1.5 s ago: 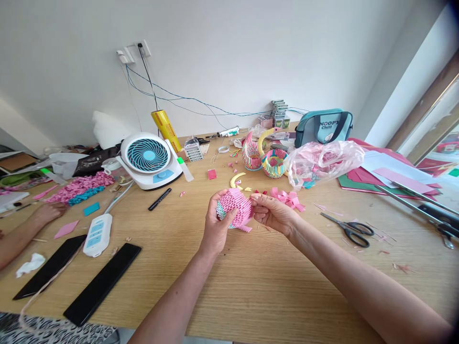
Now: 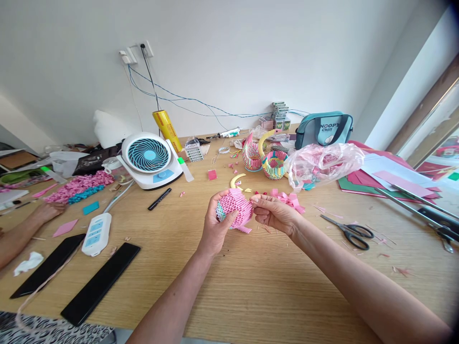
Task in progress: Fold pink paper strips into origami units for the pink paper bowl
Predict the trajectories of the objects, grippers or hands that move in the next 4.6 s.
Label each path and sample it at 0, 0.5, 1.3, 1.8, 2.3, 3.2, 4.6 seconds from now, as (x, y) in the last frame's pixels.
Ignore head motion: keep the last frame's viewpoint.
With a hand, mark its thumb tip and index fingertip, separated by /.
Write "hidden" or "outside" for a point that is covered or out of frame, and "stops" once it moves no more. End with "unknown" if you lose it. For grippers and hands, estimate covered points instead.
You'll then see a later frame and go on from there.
pink and blue origami paper bowl: (234, 207) (233, 207) (232, 205) (233, 207) (232, 207) (230, 206) (223, 206)
left hand: (237, 211)/(227, 194) (237, 211)/(225, 194) (237, 212)/(226, 195) (238, 213)/(227, 194) (242, 215)/(226, 194) (238, 212)/(222, 192) (209, 198)/(212, 191)
right hand: (254, 201)/(256, 202) (254, 201)/(256, 203) (252, 202)/(256, 203) (252, 202)/(254, 205) (248, 204)/(251, 208) (246, 204)/(252, 212) (238, 231)/(240, 232)

